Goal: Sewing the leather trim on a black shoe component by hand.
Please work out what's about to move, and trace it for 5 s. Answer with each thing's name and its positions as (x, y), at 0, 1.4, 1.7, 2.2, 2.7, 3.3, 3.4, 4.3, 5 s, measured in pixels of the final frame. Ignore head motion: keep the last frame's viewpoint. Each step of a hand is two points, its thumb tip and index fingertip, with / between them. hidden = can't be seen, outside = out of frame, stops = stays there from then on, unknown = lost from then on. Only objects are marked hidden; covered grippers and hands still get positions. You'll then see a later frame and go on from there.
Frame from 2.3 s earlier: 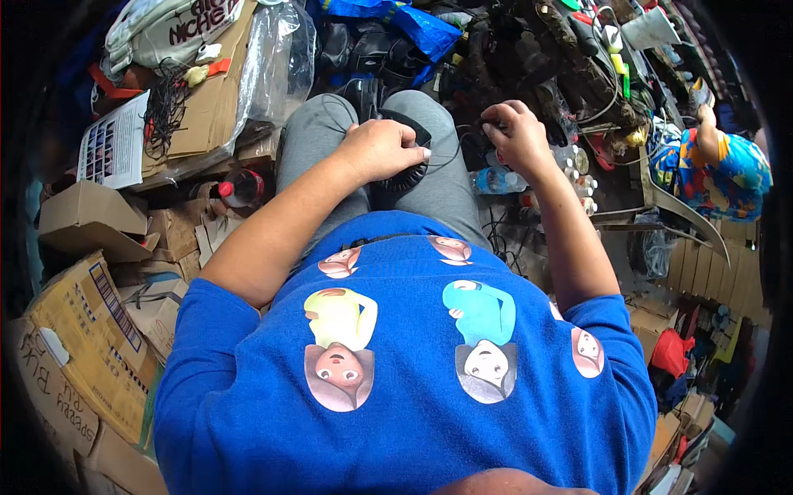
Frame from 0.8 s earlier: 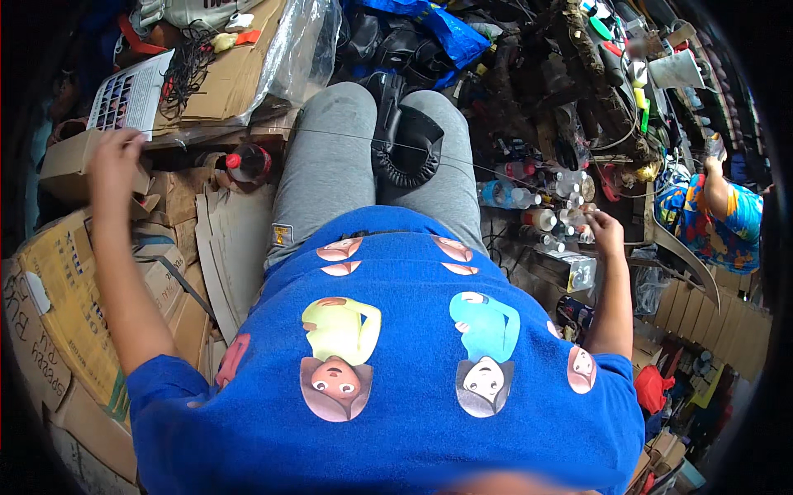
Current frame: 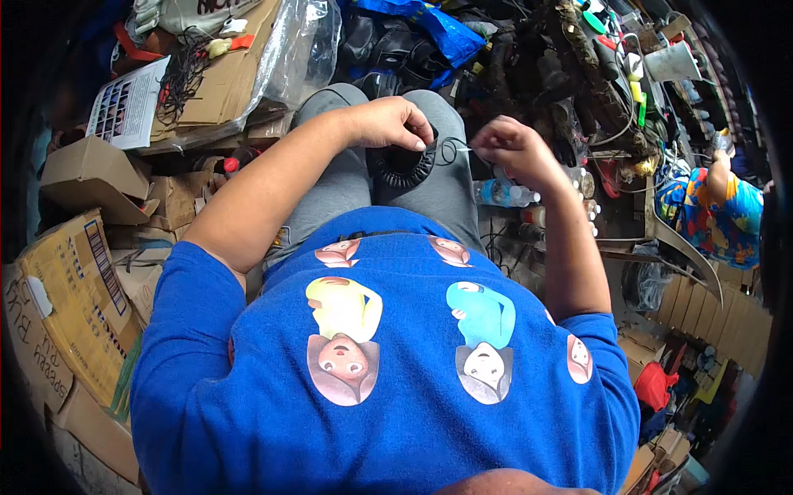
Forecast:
black leather shoe upper: (404, 153) (397, 161) (400, 139) (400, 139) (400, 139) (396, 121) (395, 121) (413, 131) (406, 159)
black sewing thread: (449, 151) (426, 149) (437, 156) (426, 150) (426, 158) (426, 158) (426, 158) (426, 158) (407, 186)
left hand: (422, 152)/(426, 146) (417, 147)/(425, 139) (369, 160)/(370, 144) (311, 72)/(308, 105) (306, 127)/(311, 95) (366, 161)/(378, 131) (370, 159)/(376, 131) (407, 195)/(412, 175) (435, 154)/(434, 146)
right hand: (484, 158)/(478, 149) (438, 159)/(432, 155) (562, 133)/(546, 143) (508, 196)/(520, 207) (498, 130)/(498, 106) (413, 160)/(427, 161) (417, 158)/(430, 162) (436, 159)/(445, 153) (465, 183)/(480, 197)

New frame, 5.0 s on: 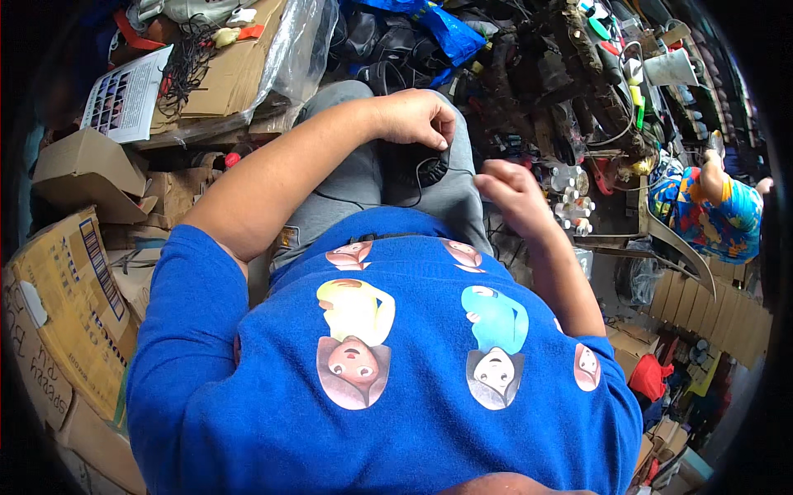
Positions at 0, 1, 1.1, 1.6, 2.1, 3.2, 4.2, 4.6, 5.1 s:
black leather shoe upper: (415, 156) (414, 156) (415, 156) (416, 156) (415, 134) (421, 140) (425, 138) (427, 140) (427, 133)
black sewing thread: (419, 183) (419, 185) (420, 185) (412, 196) (439, 163) (320, 106) (322, 107) (325, 107) (330, 113)
left hand: (444, 151)/(442, 143) (432, 148)/(446, 149) (432, 149)/(446, 150) (432, 157)/(445, 152) (343, 186)/(347, 172) (412, 154)/(424, 152) (413, 155)/(426, 153) (417, 159)/(426, 154) (428, 157)/(426, 153)
right hand: (476, 180)/(490, 194) (471, 173)/(460, 162) (470, 170)/(458, 161) (463, 166)/(454, 159) (463, 175)/(452, 162) (474, 175)/(447, 159) (465, 171)/(446, 158) (459, 172)/(445, 157) (444, 166)/(443, 160)

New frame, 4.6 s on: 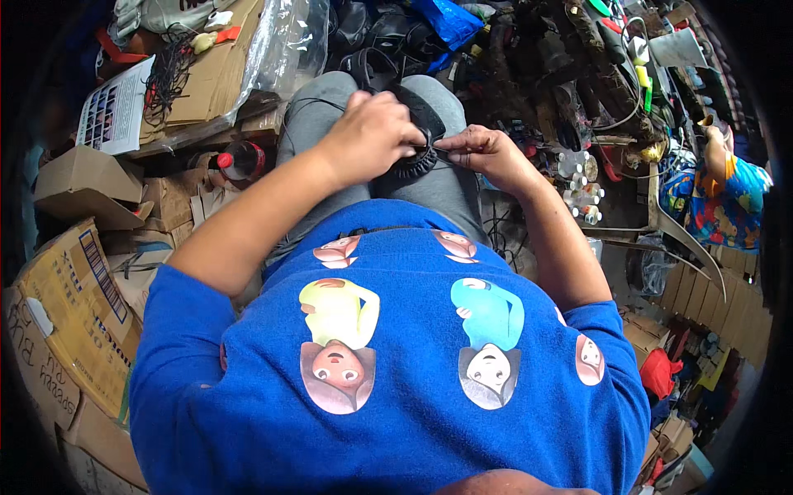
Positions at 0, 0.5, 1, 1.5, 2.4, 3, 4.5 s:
black sewing thread: (307, 101) (313, 107) (447, 155) (451, 144) (448, 161) (374, 141) (327, 94)
metal sewing needle: (432, 146) (430, 151) hidden hidden hidden (497, 156) (460, 140)
metal sewing needle: (426, 140) (439, 145) (451, 149) hidden hidden hidden hidden
left hand: (406, 149)/(416, 144) (419, 147)/(417, 142) (408, 144)/(411, 141) (404, 145)/(407, 142) (369, 113)/(382, 138) (309, 117)/(326, 94) (398, 145)/(398, 125)
right hand: (453, 161)/(438, 146) (436, 155)/(436, 148) (467, 164)/(470, 164) (471, 142)/(473, 134) (517, 107)/(496, 115) (512, 171)/(510, 159) (468, 146)/(465, 148)

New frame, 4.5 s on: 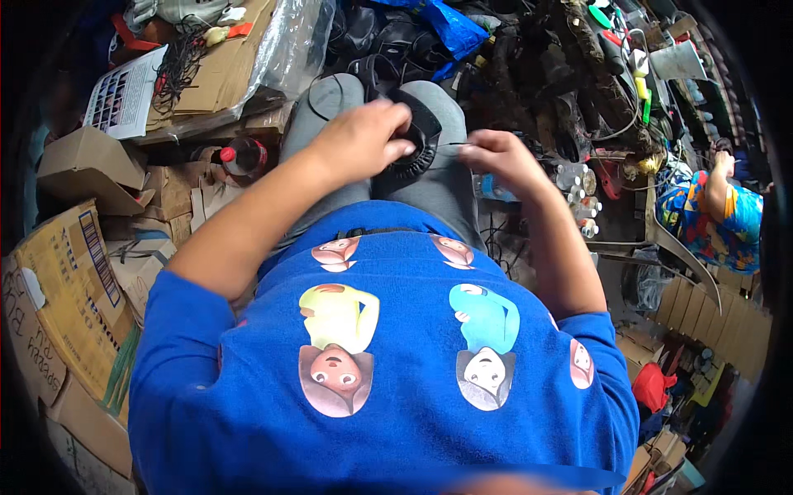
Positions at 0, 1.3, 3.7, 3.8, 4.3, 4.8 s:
black leather shoe upper: (414, 134) (388, 127) stops
black sewing thread: (332, 94) (389, 139) (359, 144) stops
left hand: (398, 147)/(399, 127) (280, 80)/(277, 113) outside outside outside (379, 76)/(343, 65)
right hand: (466, 150)/(463, 153) (488, 188)/(485, 199) outside outside (477, 126)/(456, 108) (423, 126)/(428, 110)

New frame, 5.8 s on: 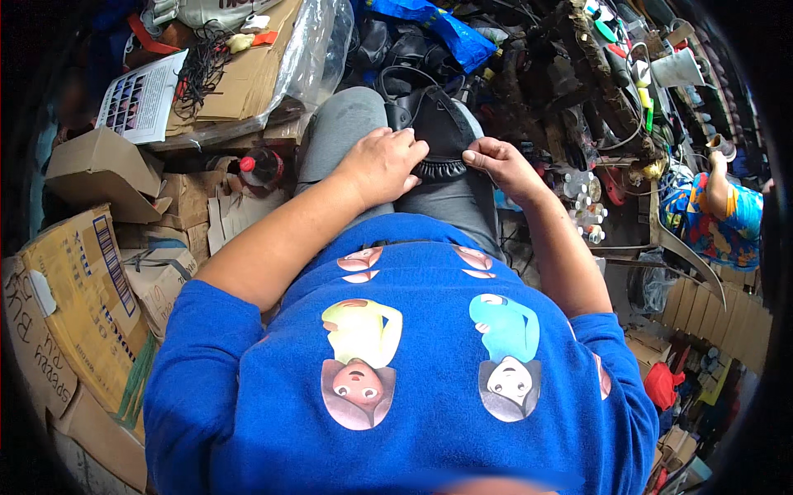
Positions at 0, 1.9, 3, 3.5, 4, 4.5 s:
black leather shoe upper: (431, 129) (421, 137) (425, 147) (426, 151) stops
black sewing thread: (486, 186) hidden (464, 179) (466, 181) (460, 179) (463, 171)
metal sewing needle: hidden hidden (469, 148) (464, 159) stops
right hand: (463, 155)/(468, 164) (444, 156)/(464, 161) (490, 166)/(485, 161) (485, 174)/(471, 163) (476, 183)/(465, 168) (485, 171)/(465, 158)

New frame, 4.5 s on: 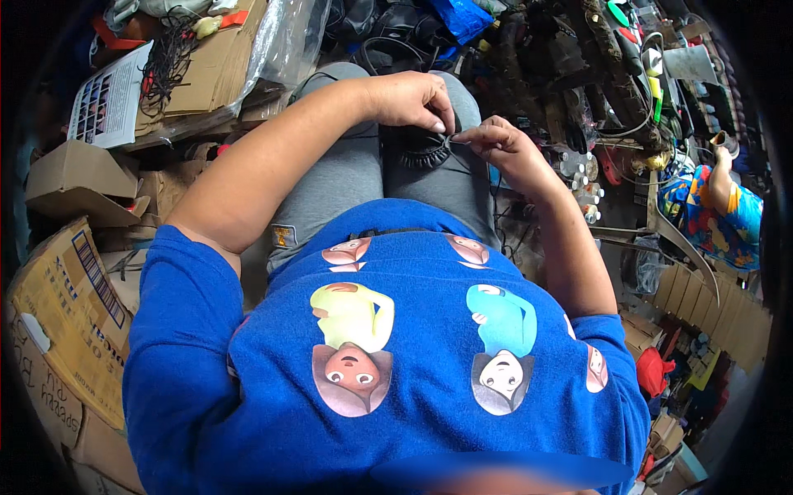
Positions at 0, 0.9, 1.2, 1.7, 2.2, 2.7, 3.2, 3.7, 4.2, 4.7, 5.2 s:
black leather shoe upper: (419, 139) (418, 117) (420, 119) (422, 118) (421, 117) (421, 117) (421, 120) (422, 119) (429, 121) (423, 121) (428, 111)
metal sewing needle: (451, 139) (441, 139) (441, 139) (443, 139) (438, 139) (439, 138) (434, 139) (437, 136) hidden hidden hidden
metal sewing needle: hidden (420, 133) (429, 136) (426, 134) (428, 138) (428, 136) (426, 137) (424, 137) (439, 139) (452, 142) hidden
left hand: (436, 134)/(448, 131) (385, 138)/(401, 129) (400, 134)/(416, 129) (393, 130)/(413, 127) (401, 133)/(418, 131) (401, 131)/(417, 131) (409, 144)/(420, 132) (401, 131)/(413, 127) (418, 138)/(423, 135) (392, 132)/(396, 130) (450, 144)/(421, 136)
right hand: (480, 154)/(458, 139) (461, 163)/(449, 148) (473, 160)/(449, 141) (466, 153)/(448, 140) (460, 156)/(442, 140) (459, 154)/(443, 140) (457, 157)/(442, 140) (453, 151)/(442, 136) (445, 149)/(442, 140) (458, 155)/(466, 150) (470, 169)/(472, 167)

